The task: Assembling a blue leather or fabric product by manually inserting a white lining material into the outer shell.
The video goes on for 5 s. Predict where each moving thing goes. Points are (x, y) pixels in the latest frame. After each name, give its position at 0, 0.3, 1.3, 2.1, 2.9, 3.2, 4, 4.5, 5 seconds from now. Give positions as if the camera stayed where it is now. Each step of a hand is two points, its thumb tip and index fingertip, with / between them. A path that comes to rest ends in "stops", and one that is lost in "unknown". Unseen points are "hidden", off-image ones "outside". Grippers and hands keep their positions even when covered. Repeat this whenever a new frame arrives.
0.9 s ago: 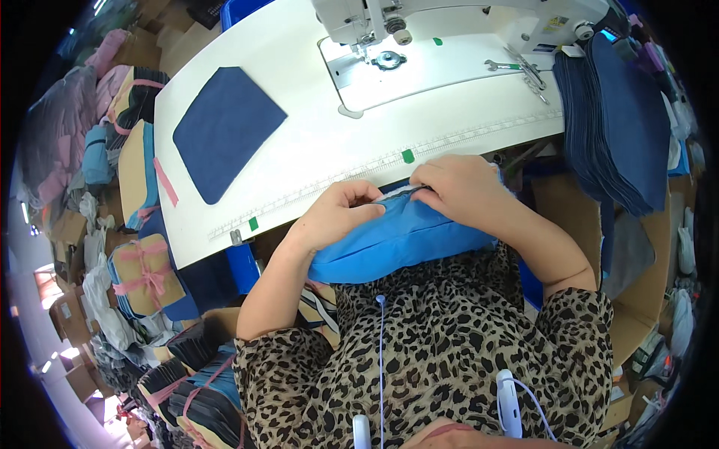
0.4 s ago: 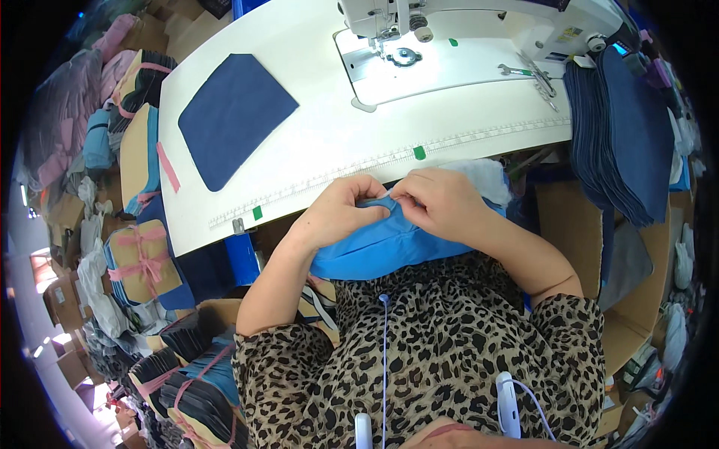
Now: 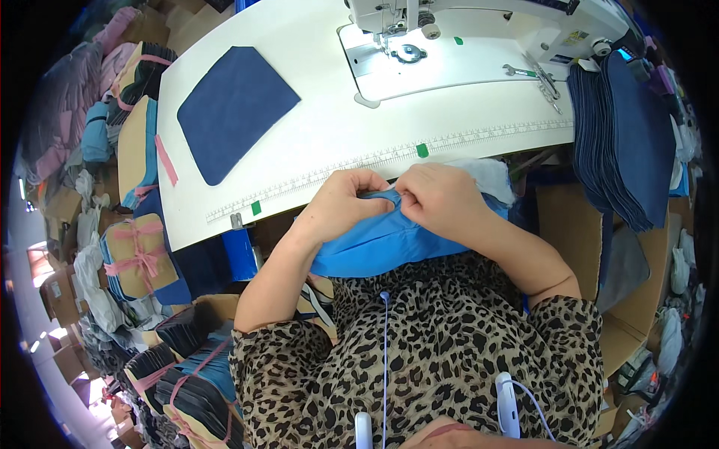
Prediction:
bright blue fabric shell with white lining: (399, 230) (401, 229) (401, 224) (398, 223) (416, 216) (416, 220) (414, 231) (412, 239) (413, 237)
left hand: (386, 207)/(386, 196) (388, 206)/(389, 193) (389, 201)/(395, 190) (384, 195)/(386, 187) (390, 205)/(383, 195) (394, 211)/(390, 200) (392, 236)/(396, 235) unknown
right hand: (407, 194)/(407, 189) (410, 196)/(410, 191) (406, 191)/(407, 180) (421, 195)/(421, 189) (506, 160)/(505, 155) (513, 157)/(520, 136) (453, 221)/(455, 208) (425, 234)/(429, 225) (432, 231)/(429, 218)

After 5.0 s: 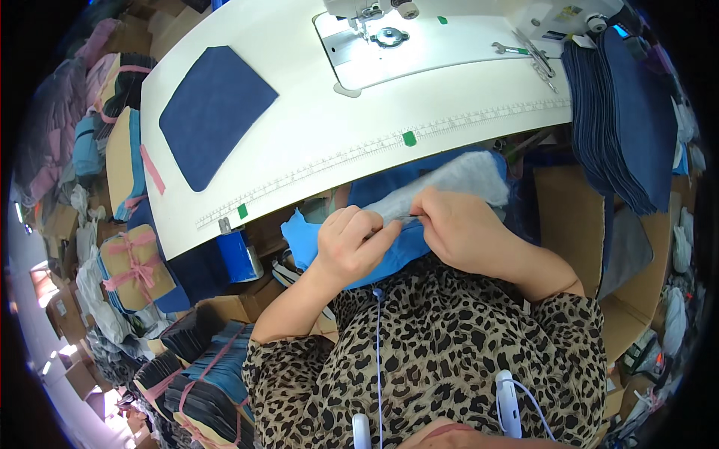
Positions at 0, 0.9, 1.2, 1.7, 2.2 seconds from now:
right hand: (424, 223)/(420, 210) (414, 221)/(409, 207) (426, 218)/(419, 205) (415, 209)/(411, 203) (414, 211)/(415, 207)

